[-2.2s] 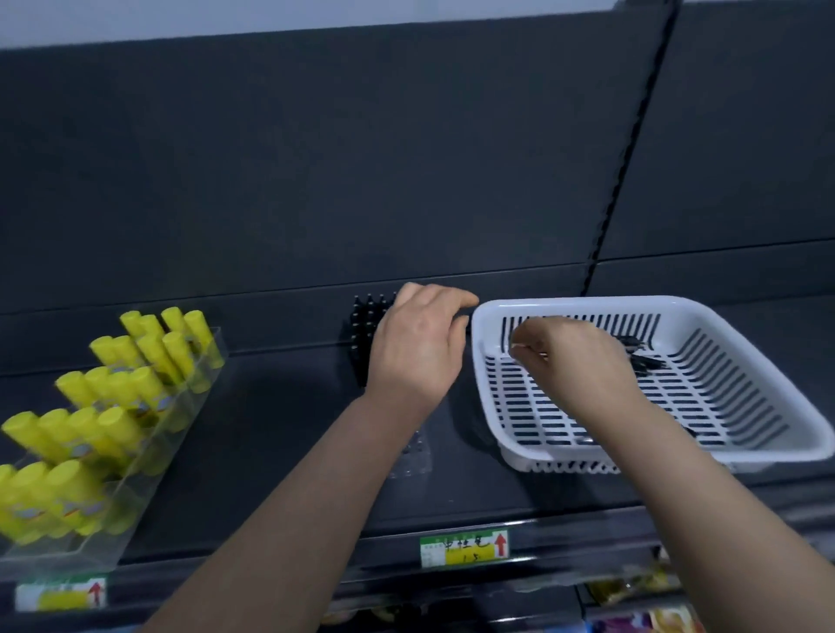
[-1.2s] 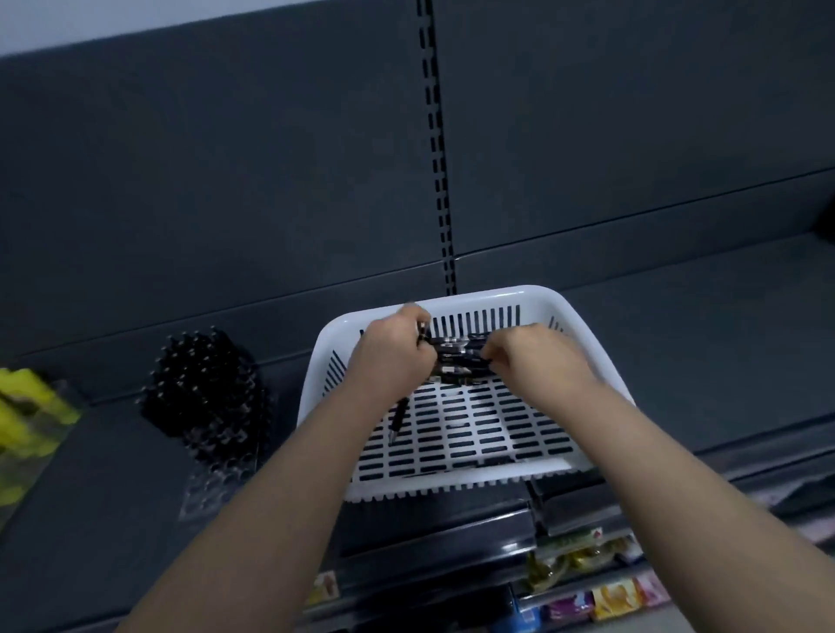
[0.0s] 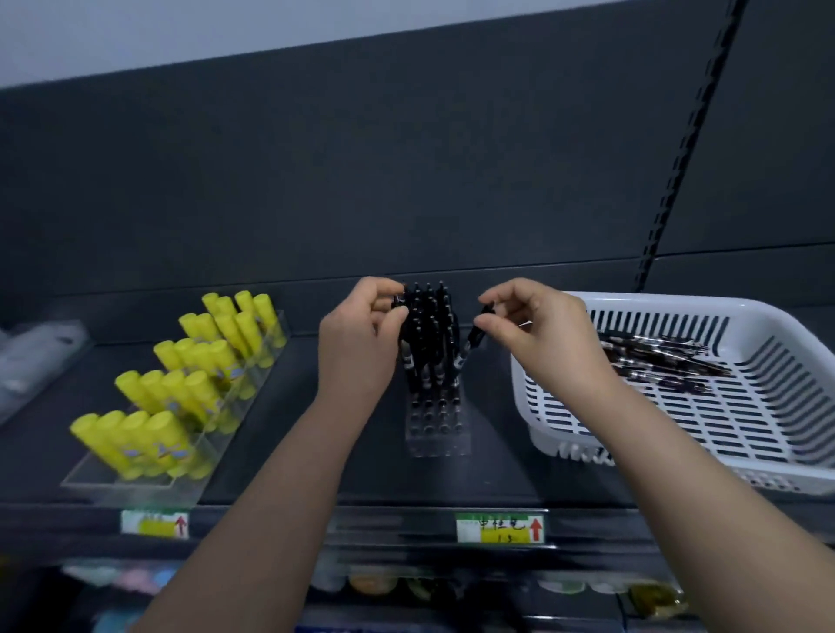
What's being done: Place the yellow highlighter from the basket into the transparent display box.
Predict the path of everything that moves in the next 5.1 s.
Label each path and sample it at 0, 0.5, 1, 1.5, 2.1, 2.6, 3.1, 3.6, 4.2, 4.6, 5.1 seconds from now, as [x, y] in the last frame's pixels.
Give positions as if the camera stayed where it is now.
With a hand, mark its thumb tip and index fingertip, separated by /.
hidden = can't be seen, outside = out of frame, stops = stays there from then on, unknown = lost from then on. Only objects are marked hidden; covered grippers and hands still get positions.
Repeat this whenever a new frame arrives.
black pen: [406, 347] [401, 364] [399, 366] hidden hidden hidden hidden hidden hidden hidden hidden
black pen: [471, 342] [449, 354] [426, 360] [425, 362] hidden hidden hidden hidden hidden hidden hidden
black pen: hidden hidden hidden hidden hidden [667, 377] [657, 329] [621, 305] [447, 336] [435, 351] [430, 366]
black pen: hidden hidden hidden hidden hidden hidden [697, 362] [690, 314] [509, 340] [480, 353] [460, 358]
left hand: [400, 307]/[403, 292] [395, 328]/[397, 314] [390, 341]/[389, 308] [370, 340]/[386, 321] [479, 311]/[500, 301] [667, 375]/[677, 367] [682, 317]/[671, 309] [626, 252]/[623, 227] [438, 307]/[445, 293] [429, 318]/[436, 301] [439, 348]/[436, 335]
right hand: [476, 317]/[481, 305] [452, 334]/[460, 318] [419, 331]/[424, 315] [422, 340]/[424, 324] [540, 341]/[539, 327] [783, 365]/[759, 354] [754, 367]/[722, 365] [705, 314]/[693, 308] [522, 311]/[523, 298] [491, 329]/[490, 315] [465, 338]/[468, 319]

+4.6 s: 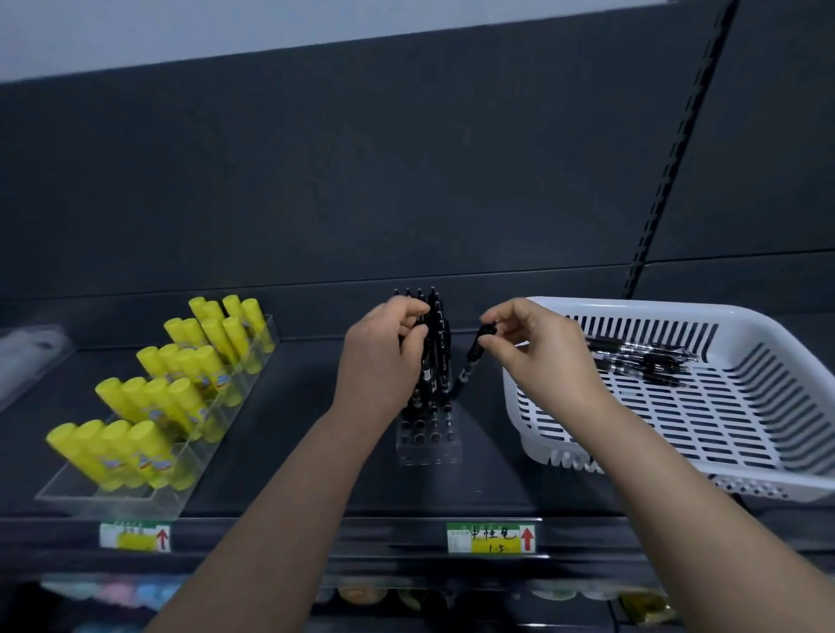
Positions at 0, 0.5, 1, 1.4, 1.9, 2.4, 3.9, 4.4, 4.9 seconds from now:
black pen: [471, 360] [451, 365] hidden hidden hidden hidden hidden hidden hidden
black pen: hidden hidden hidden hidden [647, 381] [600, 308] [399, 394] hidden hidden
black pen: hidden hidden hidden hidden hidden [607, 372] [437, 377] [416, 390] hidden
left hand: [420, 325]/[427, 307] [430, 355]/[427, 342] [439, 323]/[452, 312] [603, 345]/[610, 335] [654, 377]/[656, 376] [603, 275]/[604, 248] [398, 372]/[402, 356] [373, 344]/[377, 325] [508, 323]/[515, 314]
right hand: [483, 336]/[481, 323] [456, 346]/[459, 326] [497, 342]/[495, 323] [703, 357]/[681, 350] [765, 358]/[739, 351] [642, 388]/[643, 379] [438, 356]/[438, 335] [406, 394]/[410, 356] [583, 370]/[569, 359]

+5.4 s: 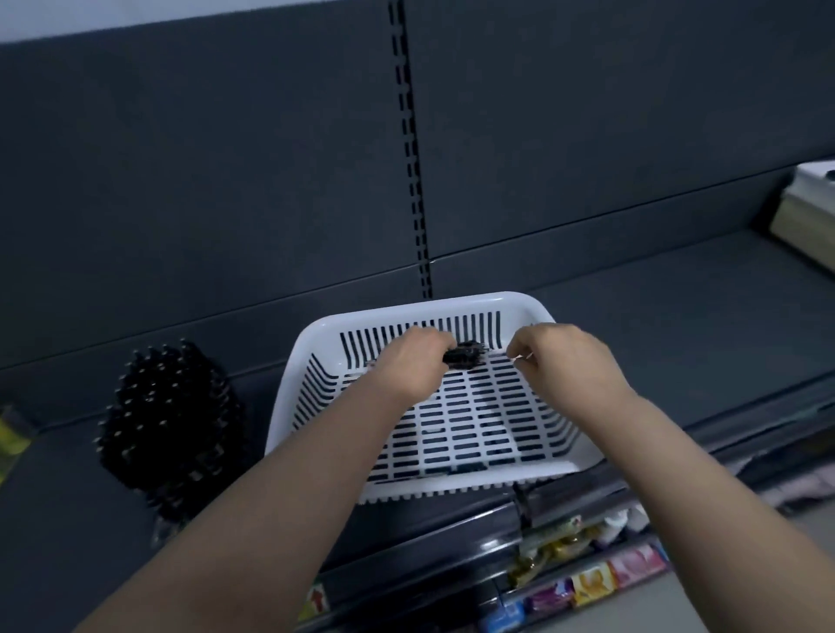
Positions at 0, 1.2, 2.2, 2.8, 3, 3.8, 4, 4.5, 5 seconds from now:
black pen: [446, 358] [172, 368] [99, 474] [151, 469] [150, 461] [134, 474] hidden hidden hidden
black pen: hidden [279, 386] [172, 464] [190, 458] [191, 461] [168, 468] [163, 464] hidden hidden
left hand: [433, 359]/[449, 357] [146, 321]/[122, 260] [120, 431]/[130, 422] [180, 447]/[180, 434] [165, 438]/[172, 412] [136, 434]/[150, 428] [109, 436]/[126, 419] [120, 454]/[113, 450] [124, 453]/[126, 435]
right hand: [523, 351]/[506, 347] [292, 335]/[290, 329] [156, 428]/[162, 411] [178, 416]/[184, 401] [184, 415]/[190, 400] [154, 428]/[157, 412] [151, 441]/[156, 415] [163, 469]/[173, 427] [194, 463]/[190, 450]

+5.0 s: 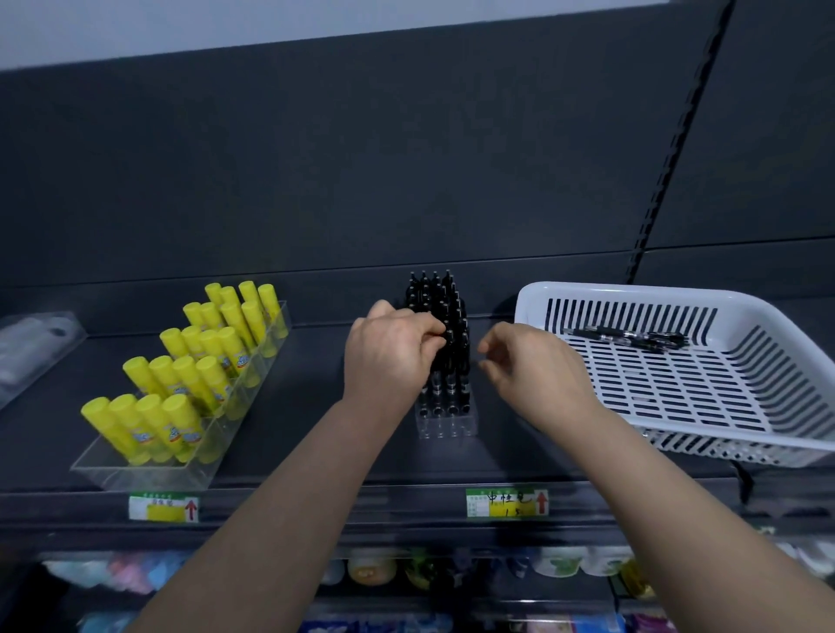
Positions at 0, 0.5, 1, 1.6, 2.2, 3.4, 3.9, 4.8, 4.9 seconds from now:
black pen: hidden hidden [641, 338] [628, 299] [600, 286] [424, 374] [418, 378] hidden hidden
black pen: hidden hidden hidden [655, 340] [629, 286] [456, 352] [435, 374] hidden hidden
left hand: [443, 334]/[443, 323] [508, 300]/[513, 295] [637, 338]/[642, 339] [635, 291]/[633, 282] [597, 245]/[604, 212] [428, 362]/[431, 337] [422, 364]/[424, 335] [630, 348]/[634, 346] [659, 390]/[656, 383]
right hand: [485, 357]/[482, 347] [552, 349]/[540, 342] [757, 348]/[734, 343] [709, 333]/[690, 335] [659, 281]/[645, 279] [452, 333]/[459, 316] [428, 362]/[430, 341] [699, 343]/[681, 335] [724, 346]/[707, 338]

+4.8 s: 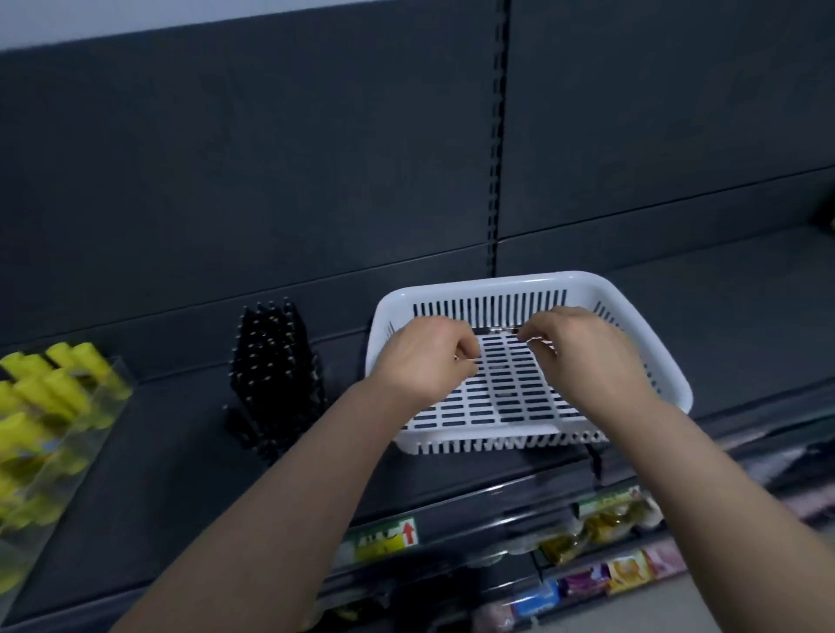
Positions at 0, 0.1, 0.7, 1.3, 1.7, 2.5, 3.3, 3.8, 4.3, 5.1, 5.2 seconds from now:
white slotted plastic basket: [522, 363] [522, 363] [522, 363] [522, 363] [522, 363] [522, 363] [522, 363] [522, 363] [522, 363] [647, 320] [635, 315]
black pen: hidden hidden [490, 373] [436, 298] [285, 357] [281, 424] hidden hidden hidden hidden hidden
black pen: [502, 330] [502, 330] [513, 327] [469, 302] [385, 345] [350, 406] [312, 413] hidden hidden hidden hidden
left hand: [471, 356]/[477, 352] [507, 391]/[506, 383] [503, 369]/[506, 352] [428, 260]/[432, 225] [270, 309]/[270, 288] [282, 393]/[276, 380] [208, 393]/[213, 371] [195, 416]/[200, 375] [388, 389]/[387, 369] [593, 351]/[551, 331] [570, 362]/[535, 337]
right hand: [534, 339]/[520, 332] [558, 336]/[545, 330] [569, 315]/[541, 314] [519, 298]/[507, 300] [391, 320]/[399, 309] [336, 380]/[334, 360] [284, 406]/[288, 353] [327, 414]/[332, 370] [471, 426]/[484, 419] [737, 376]/[701, 351] [682, 369]/[645, 338]

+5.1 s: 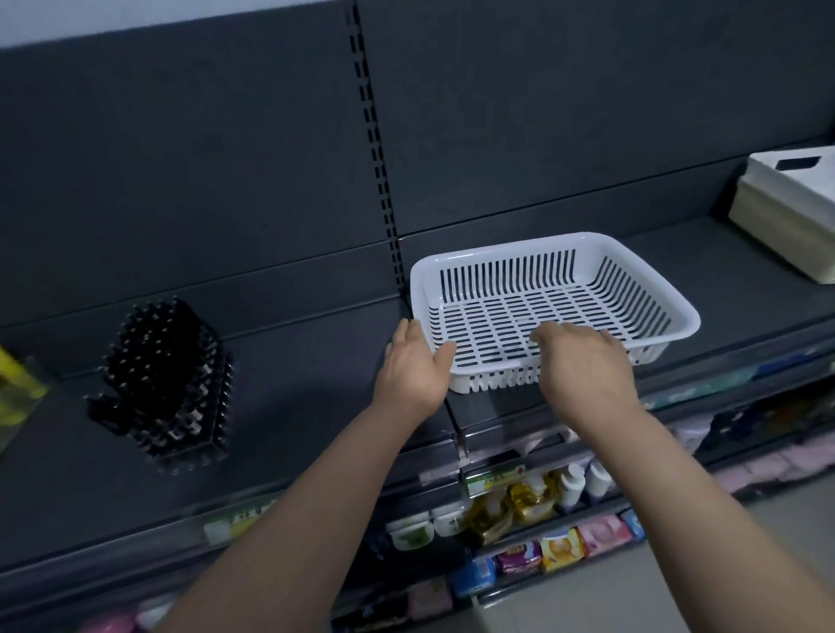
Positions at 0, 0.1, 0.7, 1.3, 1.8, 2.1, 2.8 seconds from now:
clear pen display rack with black pens: [170, 385] [170, 385] [170, 385] [173, 388] [206, 387] [223, 386] [227, 389]
left hand: [447, 339]/[420, 322] [422, 350]/[402, 328] [140, 486]/[137, 476] [149, 465]/[158, 430] [174, 464]/[190, 429] [188, 464]/[205, 426] [206, 465]/[183, 421]
right hand: [563, 358]/[541, 336] [512, 353]/[489, 326] [207, 434]/[223, 417] [204, 448]/[208, 422] [240, 446]/[242, 421] [256, 449]/[256, 420] [276, 450]/[271, 419]

